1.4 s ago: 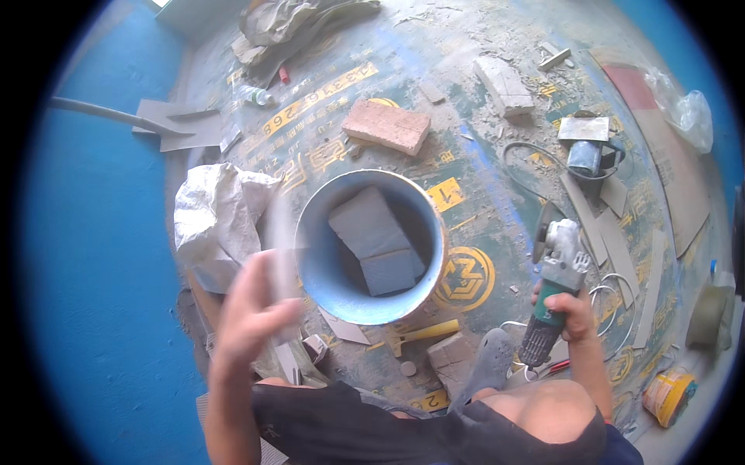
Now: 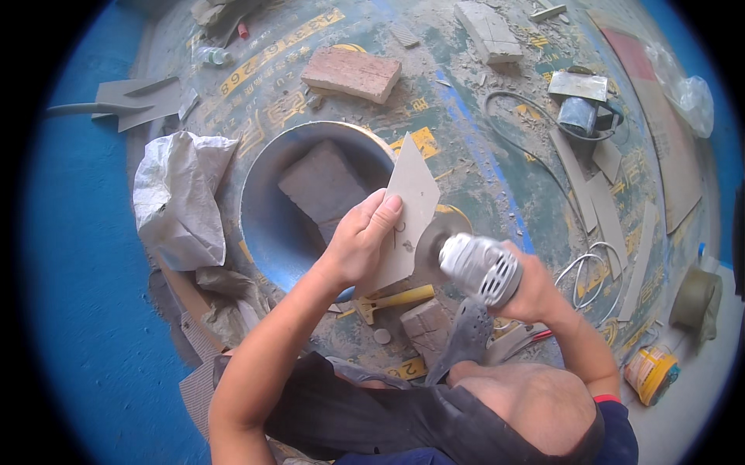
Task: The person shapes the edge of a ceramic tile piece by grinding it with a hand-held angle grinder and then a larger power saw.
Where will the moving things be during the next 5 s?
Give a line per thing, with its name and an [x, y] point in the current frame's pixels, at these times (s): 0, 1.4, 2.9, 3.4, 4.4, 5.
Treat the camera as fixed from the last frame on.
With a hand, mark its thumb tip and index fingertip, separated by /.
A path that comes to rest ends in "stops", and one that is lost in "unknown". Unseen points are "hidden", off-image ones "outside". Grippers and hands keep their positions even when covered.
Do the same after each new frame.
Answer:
angle grinder: [480, 267] [493, 226] [463, 306] [463, 307] [499, 259] [464, 290]
trapezoid tile piece marked 2: [402, 219] [403, 217] [397, 205] [398, 206] [380, 209] [390, 208]
left hand: [395, 196]/[410, 207] [395, 194]/[413, 204] [380, 167]/[403, 179] [381, 166]/[402, 178] [345, 169]/[386, 173] [357, 171]/[401, 188]
right hand: [487, 304]/[488, 258] [490, 274]/[492, 232] [466, 332]/[471, 286] [468, 330]/[471, 287] [486, 302]/[493, 263] [475, 321]/[470, 274]

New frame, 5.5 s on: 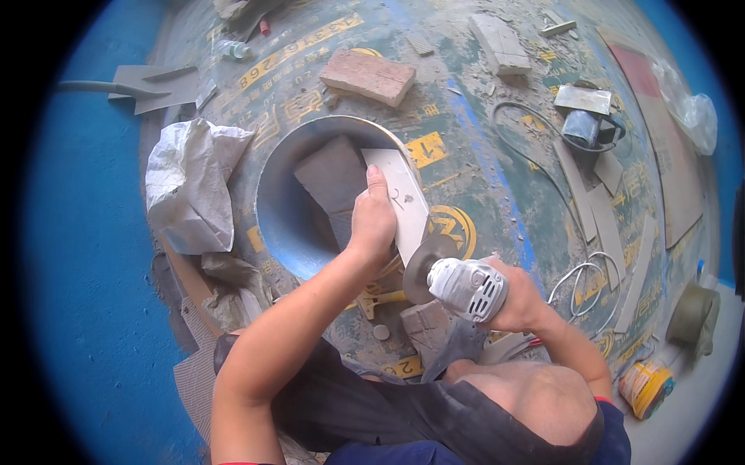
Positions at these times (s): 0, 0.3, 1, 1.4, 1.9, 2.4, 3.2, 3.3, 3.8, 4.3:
angle grinder: [466, 287] [493, 227] [488, 280] [474, 270] [474, 275] [478, 265] [507, 230] [514, 223] [469, 260] [522, 247]
trapezoid tile piece marked 2: [400, 203] [396, 208] [397, 214] [394, 216] [395, 216] [398, 215] [397, 215] [395, 215] [400, 216] [342, 168]
left hand: [370, 166]/[410, 189] [367, 168]/[404, 187] [396, 197]/[383, 209] [399, 197]/[388, 210] [401, 198]/[388, 210] [401, 197]/[386, 210] [403, 196]/[389, 208] [401, 196]/[388, 209] [400, 197]/[393, 217] [320, 154]/[326, 175]
right hand: [475, 316]/[471, 268] [487, 276]/[486, 234] [485, 314]/[496, 269] [477, 298]/[489, 257] [481, 303]/[492, 264] [484, 298]/[496, 259] [497, 275]/[506, 235] [500, 270]/[507, 236] [469, 294]/[478, 247] [516, 279]/[514, 244]

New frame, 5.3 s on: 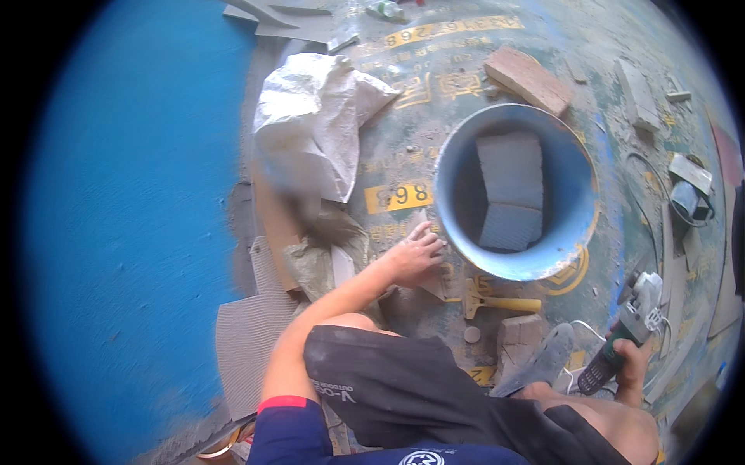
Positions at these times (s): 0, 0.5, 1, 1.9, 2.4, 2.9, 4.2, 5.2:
angle grinder: [626, 328] [631, 317] [634, 311] [587, 314] [592, 309] [591, 311] [599, 326] [594, 308]
trapezoid tile piece marked 2: [426, 256] [470, 287] stops
plain trapezoid tile piece: [342, 265] [343, 279] [437, 147] [597, 226] stops
left hand: [429, 273]/[436, 256] [347, 275]/[339, 272] [441, 189]/[411, 135] [586, 209]/[576, 218] [584, 207]/[578, 217] [584, 206]/[579, 216] [583, 184]/[578, 196] [581, 177]/[577, 195]
right hand: [621, 343]/[626, 314] [628, 333]/[627, 307] [626, 330]/[630, 302] [583, 344]/[601, 302] [590, 336]/[605, 300] [588, 338]/[605, 303] [586, 354]/[604, 316] [581, 341]/[598, 301]

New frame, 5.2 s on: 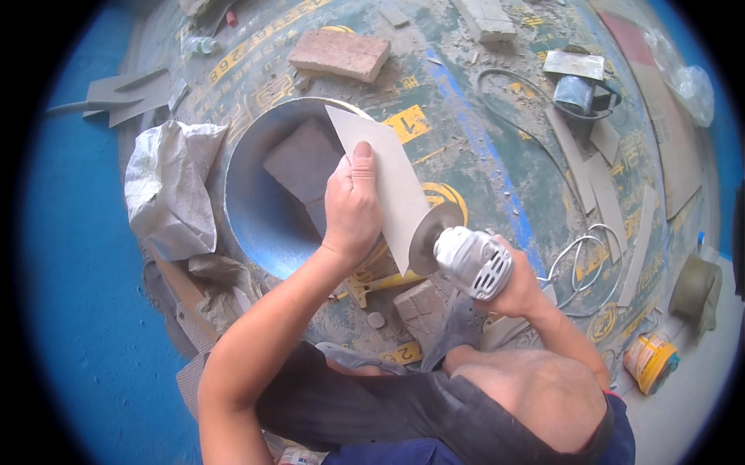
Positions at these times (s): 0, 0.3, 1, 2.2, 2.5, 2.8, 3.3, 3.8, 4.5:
angle grinder: [471, 260] [463, 288] [480, 245] [497, 257] [477, 271] [472, 238] [511, 226] [481, 284] [463, 282]
plain trapezoid tile piece: [387, 186] [388, 184] [386, 185] [389, 195] [394, 198] [394, 198] [379, 219] [389, 213] [391, 213]
left hand: [363, 142]/[387, 156] [361, 142]/[387, 157] [360, 142]/[385, 157] [377, 151]/[397, 176] [391, 157]/[398, 184] [389, 157]/[399, 186] [383, 201]/[367, 214] [396, 185]/[384, 198] [392, 185]/[381, 199]
right hand: [470, 300]/[473, 252] [468, 313]/[469, 266] [476, 289]/[478, 239] [490, 300]/[490, 253] [480, 308]/[481, 258] [479, 277]/[474, 228] [504, 274]/[500, 228] [472, 314]/[493, 265] [465, 307]/[480, 261]

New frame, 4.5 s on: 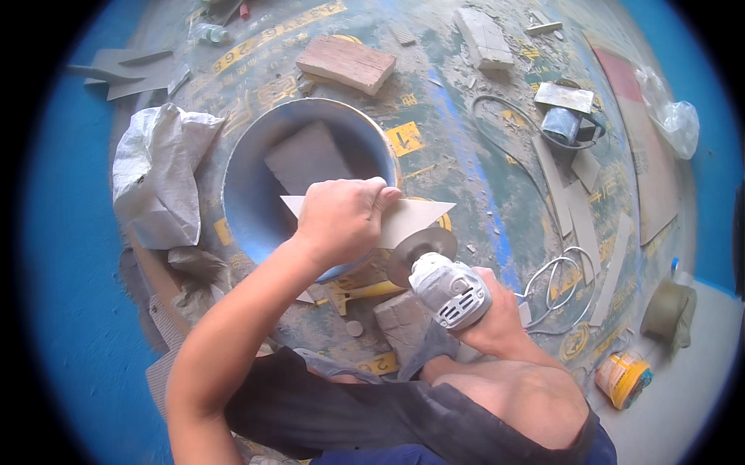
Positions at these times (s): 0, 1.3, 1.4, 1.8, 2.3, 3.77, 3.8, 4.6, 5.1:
angle grinder: [448, 291] [457, 275] [488, 254] [523, 269] [509, 260] [465, 293] [466, 285] [505, 260] [441, 309]
plain trapezoid tile piece: [387, 220] [385, 221] [384, 220] [376, 196] [381, 215] [400, 202] [400, 203] [390, 202] [392, 197]
left hand: [391, 192]/[377, 206] [387, 193]/[374, 207] [391, 196]/[375, 208] [414, 233]/[411, 225] [367, 174]/[369, 192] [390, 144]/[401, 172] [389, 144]/[401, 173] [379, 162]/[380, 193] [371, 170]/[391, 199]
right hand: [449, 315]/[466, 272] [456, 308]/[473, 267] [477, 296]/[495, 257] [509, 298]/[514, 275] [496, 293]/[499, 267] [474, 324]/[472, 276] [474, 318]/[473, 270] [496, 301]/[501, 258] [452, 332]/[454, 285]

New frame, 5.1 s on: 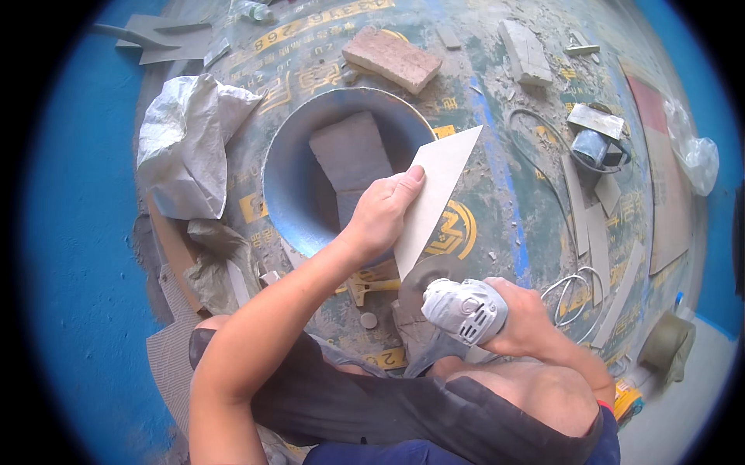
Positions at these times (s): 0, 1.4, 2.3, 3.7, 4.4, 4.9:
angle grinder: [463, 309] [504, 222] [510, 199] [498, 237] [489, 250] [532, 192]
right hand: [470, 332]/[478, 287] [505, 270]/[508, 226] [512, 242]/[513, 199] [496, 283]/[505, 238] [494, 289]/[500, 244] [523, 233]/[520, 197]

